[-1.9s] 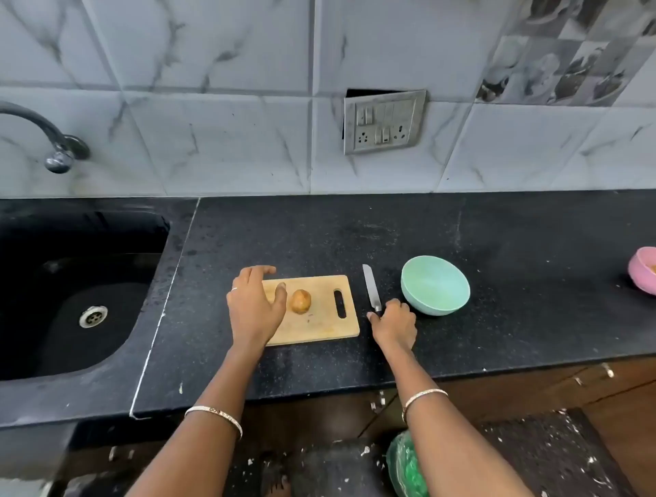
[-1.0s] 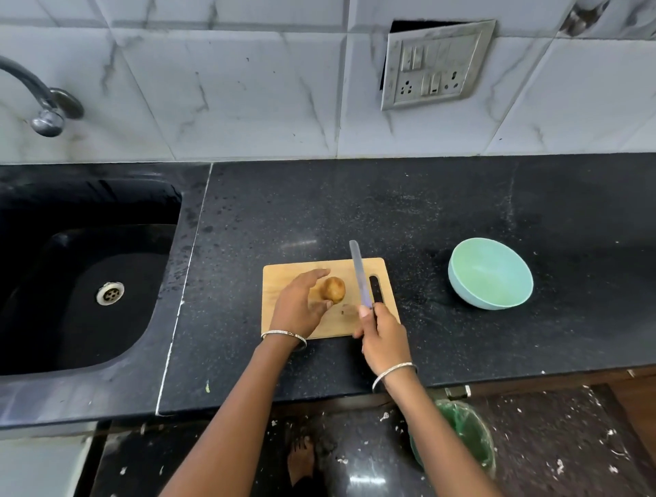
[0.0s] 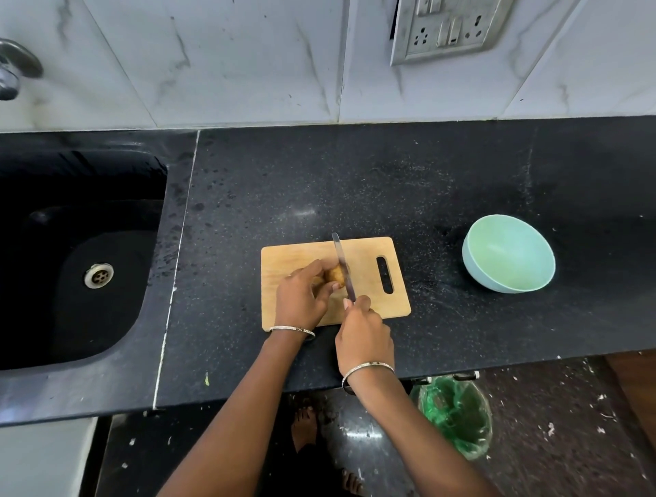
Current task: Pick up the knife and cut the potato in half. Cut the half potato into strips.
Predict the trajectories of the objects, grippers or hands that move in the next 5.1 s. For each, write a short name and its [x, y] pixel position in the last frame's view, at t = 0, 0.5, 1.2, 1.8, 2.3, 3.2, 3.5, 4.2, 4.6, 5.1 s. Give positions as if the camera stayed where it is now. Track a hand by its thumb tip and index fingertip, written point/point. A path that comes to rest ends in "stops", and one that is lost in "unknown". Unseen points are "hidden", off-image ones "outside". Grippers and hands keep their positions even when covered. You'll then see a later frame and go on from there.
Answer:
knife with black handle: [348, 283] [348, 282] [343, 292] [350, 315] [375, 259] [374, 254] [367, 240] [340, 287] [338, 287] [335, 286]
potato / potato half: [336, 275] [340, 273] [337, 273] [334, 273] [326, 275] [311, 261] [322, 272] stops
potato half: hidden hidden hidden hidden [342, 273] [352, 261] [356, 264] stops
left hand: [335, 286]/[335, 264] [336, 283]/[338, 263] [334, 284]/[334, 265] [332, 285]/[325, 269] [339, 292]/[323, 265] [321, 274]/[304, 248] [329, 287]/[325, 256] [324, 282]/[322, 263] stops
right hand: [348, 299]/[355, 306] [349, 297]/[357, 302] [348, 319]/[351, 322] [351, 327]/[360, 333] [360, 284]/[372, 288] [355, 251]/[356, 260] [337, 271]/[364, 262] [343, 300]/[339, 274] [342, 302]/[338, 270] [344, 304]/[333, 269]

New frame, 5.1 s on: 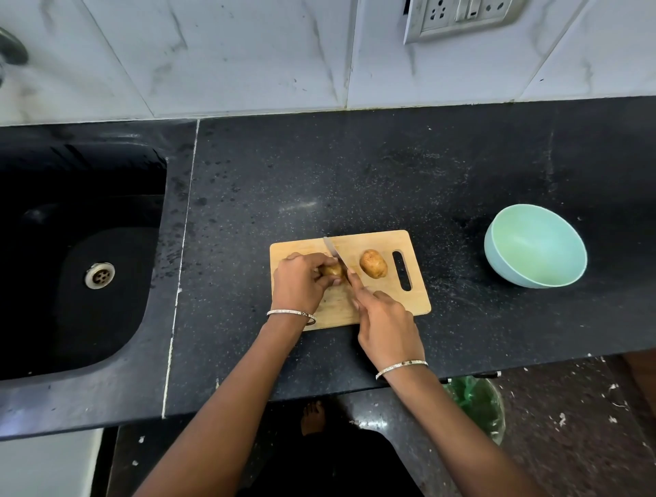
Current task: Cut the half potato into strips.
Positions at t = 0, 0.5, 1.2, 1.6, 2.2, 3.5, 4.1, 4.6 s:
knife with black handle: [351, 285] [352, 288] [384, 310] [355, 292] [346, 285] [352, 293] [340, 278] [348, 295]
left hand: [340, 279]/[335, 263] [336, 278]/[348, 246] [340, 283]/[339, 247] [337, 284]/[330, 265] [333, 280]/[329, 269] stops
right hand: [361, 304]/[349, 266] [362, 313]/[350, 270] [395, 345]/[384, 304] [364, 312]/[352, 275] [355, 306]/[343, 267] [359, 317]/[348, 278] [348, 299]/[336, 261] [357, 324]/[346, 278]

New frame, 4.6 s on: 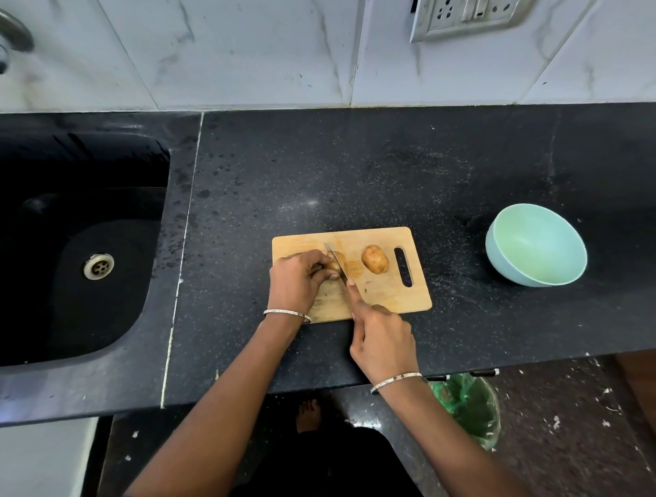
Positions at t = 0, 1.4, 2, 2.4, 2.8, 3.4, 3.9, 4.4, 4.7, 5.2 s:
knife with black handle: [351, 289] [339, 272] [357, 310] [346, 291] [344, 287] [344, 292] [341, 287] [338, 284] stops
right hand: [358, 318]/[349, 272] [346, 294]/[336, 254] [368, 347]/[359, 302] [355, 317]/[345, 274] [352, 313]/[344, 270] [354, 325]/[344, 279] [348, 315]/[339, 272] [344, 313]/[336, 268] [345, 311]/[335, 266] [347, 318]/[336, 268]

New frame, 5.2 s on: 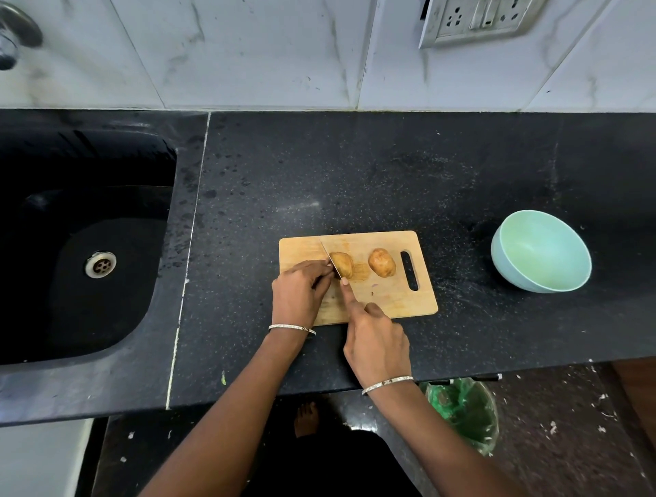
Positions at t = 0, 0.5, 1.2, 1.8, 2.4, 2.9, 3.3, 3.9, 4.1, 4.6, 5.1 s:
knife with black handle: [344, 284] [352, 305] [405, 290] [373, 293] [357, 297] [361, 289] [358, 286] [356, 284] [350, 276] [351, 279] [352, 282]
left hand: [330, 276]/[332, 272] [330, 274]/[330, 270] [332, 258]/[362, 259] [334, 271]/[327, 257] [337, 284]/[326, 250] [341, 272]/[338, 247] [339, 268]/[338, 254] [339, 267]/[337, 257] [339, 267]/[336, 258] [339, 272]/[347, 264] [343, 275]/[350, 267]
right hand: [355, 320]/[345, 271] [357, 340]/[352, 295] [407, 326]/[405, 283] [376, 316]/[369, 278] [359, 327]/[355, 288] [365, 316]/[361, 277] [365, 312]/[359, 275] [363, 309]/[355, 273] [354, 301]/[347, 264] [353, 303]/[349, 265] [356, 309]/[352, 269]

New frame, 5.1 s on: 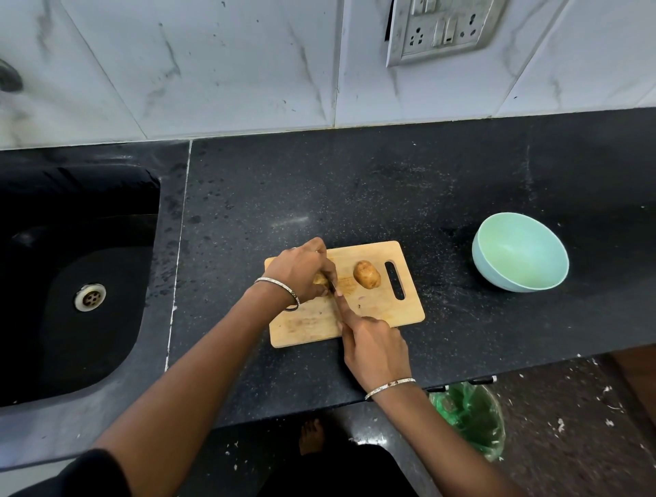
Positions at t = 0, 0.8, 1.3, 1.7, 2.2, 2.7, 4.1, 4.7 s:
knife with black handle: [337, 296] [357, 313] [345, 310] [354, 306] [351, 304] [349, 303] [355, 305] [362, 295]
left hand: [328, 290]/[335, 281] [330, 292]/[331, 261] [325, 287]/[320, 272] [325, 287]/[319, 274] [333, 286]/[320, 266] [332, 281]/[327, 272] [329, 276]/[327, 274] [318, 272]/[322, 264]
right hand: [343, 324]/[337, 284] [364, 345]/[355, 307] [351, 334]/[340, 297] [358, 331]/[351, 295] [357, 327]/[351, 294] [354, 325]/[348, 292] [366, 347]/[352, 303] [370, 318]/[366, 289]

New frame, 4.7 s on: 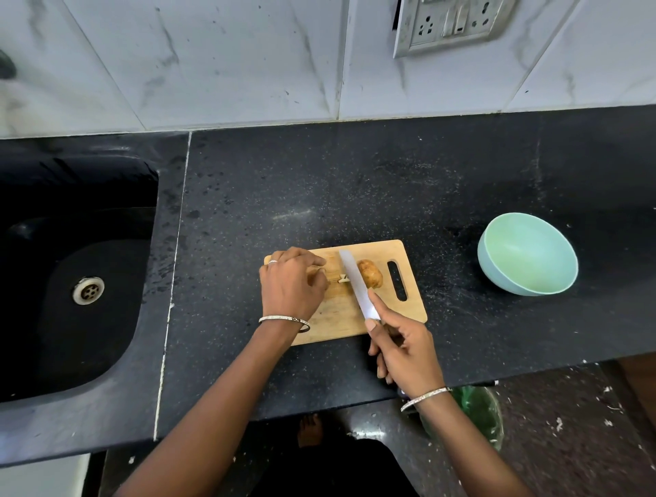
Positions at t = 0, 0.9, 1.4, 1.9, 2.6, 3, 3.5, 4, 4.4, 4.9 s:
knife with black handle: [364, 296] [342, 299] [339, 298] [337, 300] [338, 305] [340, 311] [338, 308] [339, 310] [347, 322] [356, 305]
left hand: [319, 272]/[322, 263] [324, 284]/[318, 271] [324, 286]/[316, 277] [322, 285]/[313, 278] [322, 285]/[314, 278] [322, 285]/[314, 278] [323, 295]/[331, 267] [321, 292]/[333, 283] [325, 292]/[333, 282] [324, 296]/[315, 266]
right hand: [371, 320]/[368, 291] [354, 322]/[343, 289] [352, 321]/[338, 288] [345, 326]/[331, 290] [346, 334]/[332, 294] [348, 342]/[336, 301] [346, 338]/[335, 298] [345, 339]/[335, 299] [356, 355]/[347, 314] [366, 340]/[357, 299]

